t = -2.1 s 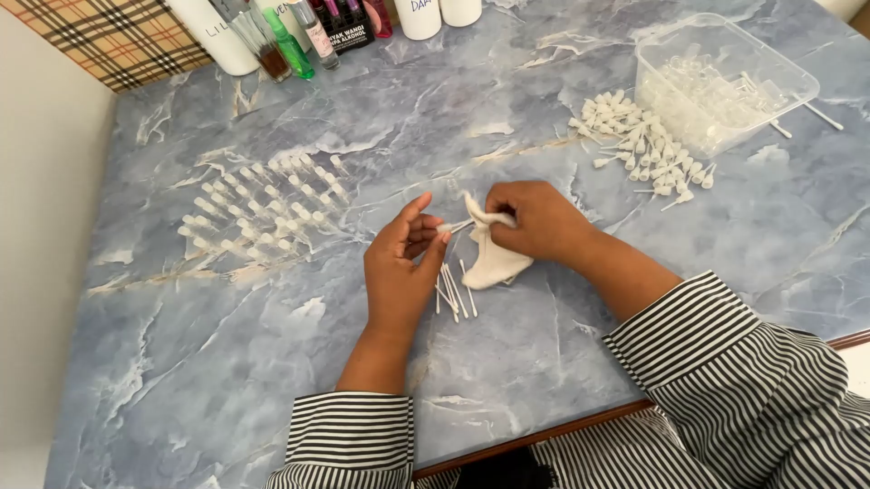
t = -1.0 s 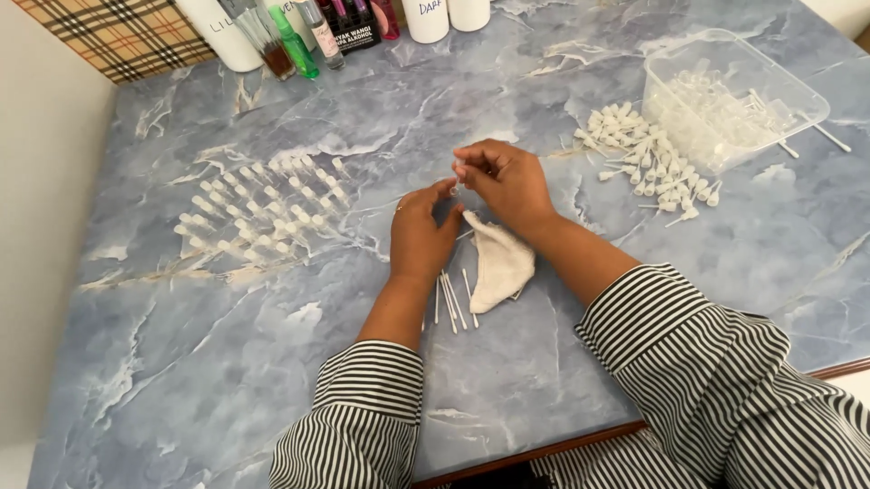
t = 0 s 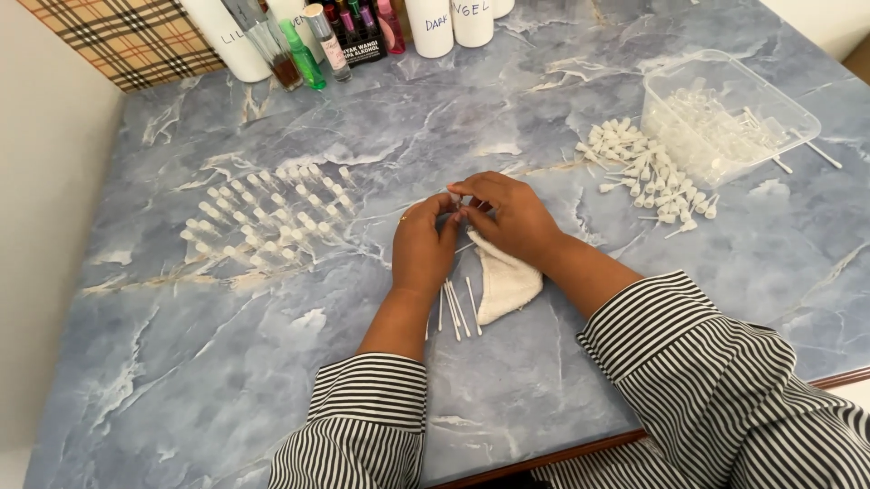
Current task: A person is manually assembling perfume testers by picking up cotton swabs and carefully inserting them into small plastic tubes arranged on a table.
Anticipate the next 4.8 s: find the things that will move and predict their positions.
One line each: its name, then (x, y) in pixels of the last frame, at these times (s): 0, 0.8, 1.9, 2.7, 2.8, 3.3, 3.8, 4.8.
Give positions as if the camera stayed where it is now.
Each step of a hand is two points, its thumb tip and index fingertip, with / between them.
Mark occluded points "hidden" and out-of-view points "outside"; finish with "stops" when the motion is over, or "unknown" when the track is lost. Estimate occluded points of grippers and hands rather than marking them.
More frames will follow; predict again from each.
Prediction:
left hand: (461, 217)/(458, 204) (454, 213)/(443, 188) (453, 214)/(451, 195) (451, 214)/(446, 188) (451, 214)/(447, 187) (450, 213)/(448, 188) (452, 214)/(449, 191) (454, 214)/(448, 196)
right hand: (464, 209)/(453, 187) (475, 196)/(464, 172) (460, 207)/(457, 197) (463, 206)/(458, 183) (464, 207)/(458, 187) (464, 206)/(458, 191) (461, 209)/(455, 195) (464, 204)/(461, 179)

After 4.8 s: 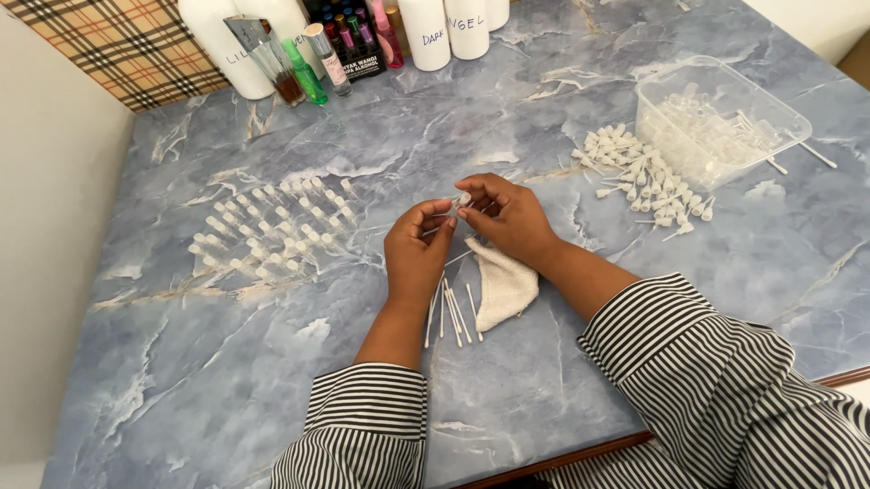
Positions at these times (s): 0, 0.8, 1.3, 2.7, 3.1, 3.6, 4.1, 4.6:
white cloth: (503, 285) (503, 285) (503, 285) (504, 267) (537, 208) (528, 222) stops
small clear tube with white cap: (461, 202) (373, 187) (359, 202) stops
bunch of white cotton swabs: (453, 312) (453, 312) (453, 312) (470, 290) (472, 292) (480, 283) (486, 273) (494, 264)
left hand: (453, 221)/(447, 205) (381, 230)/(359, 197) (407, 246)/(365, 216) (482, 305)/(464, 233) (476, 355)/(473, 241) (491, 300)/(486, 263) (484, 279)/(479, 270) (484, 265)/(479, 257)
right hand: (463, 212)/(459, 187) (384, 195)/(379, 183) (371, 206)/(364, 196) (510, 271)/(500, 243) (549, 207)/(547, 187) (539, 219)/(532, 200) stops

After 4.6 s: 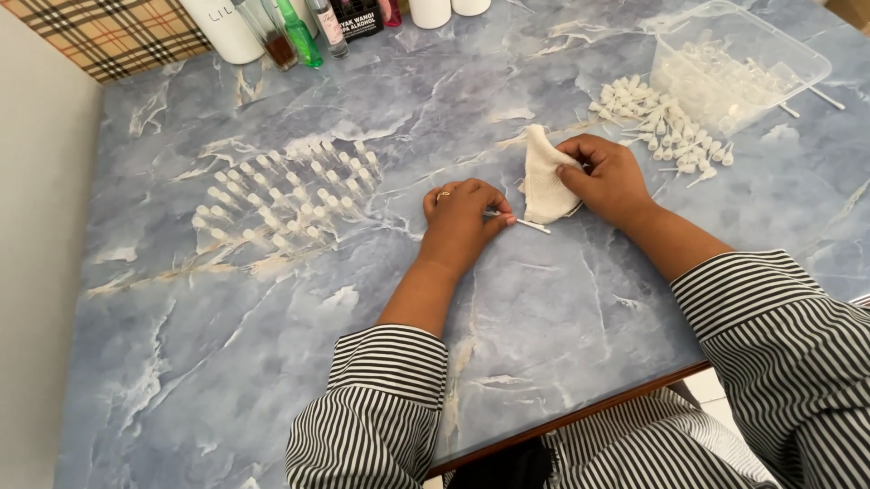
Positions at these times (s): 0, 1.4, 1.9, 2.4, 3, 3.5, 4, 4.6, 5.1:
white cloth: (548, 179) (540, 197) (538, 203) (540, 209) (540, 206) (540, 204) (538, 207) (543, 212) (547, 202)
bunch of white cotton swabs: (518, 220) (514, 192) (520, 182) hidden hidden hidden hidden hidden hidden
left hand: (511, 220)/(505, 213) (509, 198)/(502, 196) (505, 195)/(500, 185) (509, 191)/(505, 187) (509, 195)/(505, 187) (512, 198)/(509, 190) (511, 203)/(509, 193) (515, 200)/(512, 192) (523, 193)/(515, 191)
right hand: (563, 170)/(556, 155) (552, 183)/(543, 171) (551, 189)/(537, 178) (551, 190)/(540, 178) (551, 188)/(539, 175) (554, 182)/(542, 172) (550, 187)/(542, 175) (552, 194)/(539, 184) (559, 184)/(548, 170)

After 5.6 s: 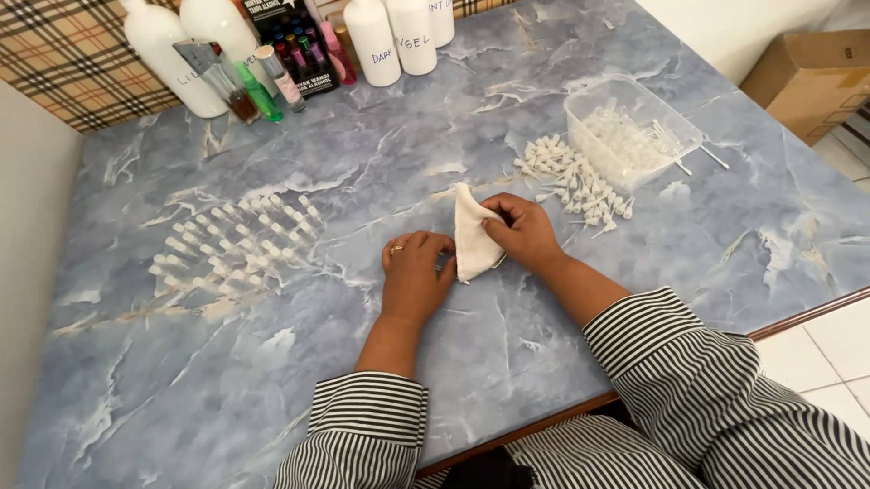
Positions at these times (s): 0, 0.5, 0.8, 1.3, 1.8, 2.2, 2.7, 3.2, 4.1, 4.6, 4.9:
white cloth: (474, 236) (461, 262) (448, 248) (435, 228) (439, 229) (441, 231) stops
bunch of white cotton swabs: hidden (449, 296) (438, 272) (419, 233) stops
small clear tube: hidden hidden hidden hidden hidden hidden hidden (627, 97) (401, 219) (407, 221) (411, 221)
left hand: (454, 263)/(452, 251) (443, 266)/(437, 270) (428, 231)/(431, 228) (416, 214)/(417, 210) (498, 178)/(500, 155) (618, 148)/(619, 136) (614, 135)/(620, 125) (630, 113)/(635, 89) (411, 224)/(395, 205) (415, 226)/(407, 206) (419, 226)/(411, 207)
right hand: (487, 222)/(479, 210) (468, 246)/(460, 232) (446, 237)/(445, 222) (433, 226)/(439, 195) (619, 110)/(626, 96) (627, 147)/(630, 132) (642, 134)/(627, 123) (629, 103)/(633, 88) (451, 196)/(451, 177) (461, 211)/(459, 194) (454, 219)/(451, 199)

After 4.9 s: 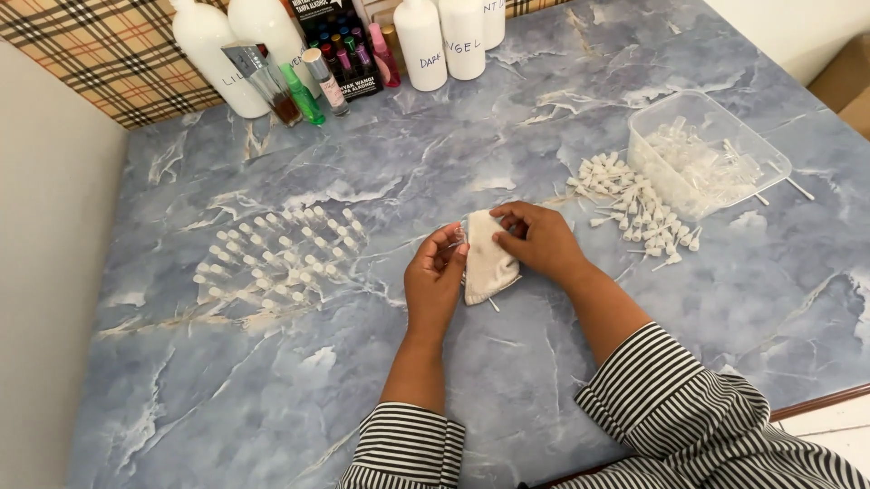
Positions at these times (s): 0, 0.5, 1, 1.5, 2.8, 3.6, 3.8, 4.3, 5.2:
white cloth: (488, 257) (506, 240) (500, 245) (501, 255) (497, 232) (508, 224) (479, 229) (480, 249) (469, 246)
small clear tube: (455, 240) (460, 240) (471, 248) (485, 252) (453, 233) (462, 231) (465, 232) hidden hidden
left hand: (464, 247)/(455, 226) (468, 249)/(461, 227) (481, 253)/(476, 233) (493, 261)/(490, 241) (455, 243)/(450, 226) (464, 244)/(455, 225) (473, 246)/(460, 224) (476, 245)/(464, 228) (468, 244)/(457, 226)
right hand: (498, 237)/(495, 216) (516, 208)/(516, 192) (500, 213)/(504, 193) (493, 222)/(495, 201) (517, 200)/(515, 198) (519, 199)/(519, 198) (475, 234)/(479, 230) stops

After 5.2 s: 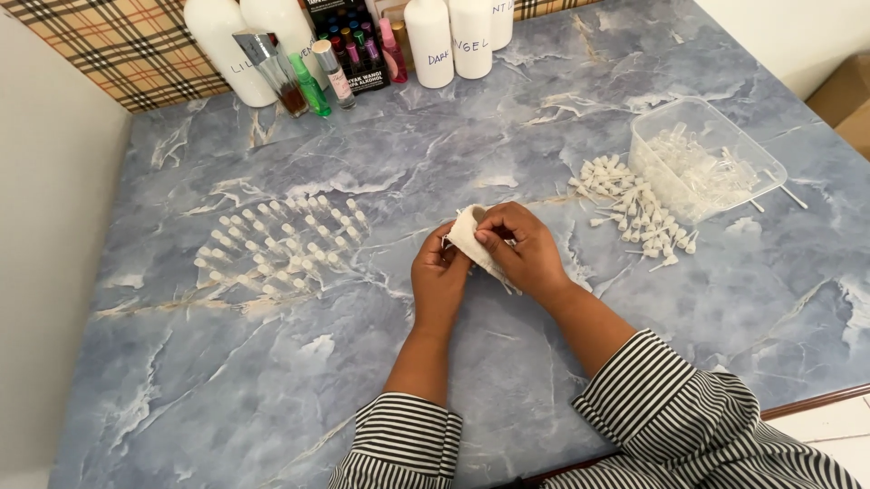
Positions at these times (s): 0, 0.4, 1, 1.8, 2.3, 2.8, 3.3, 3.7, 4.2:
right hand: (475, 230)/(480, 231) (476, 230)/(473, 219) stops

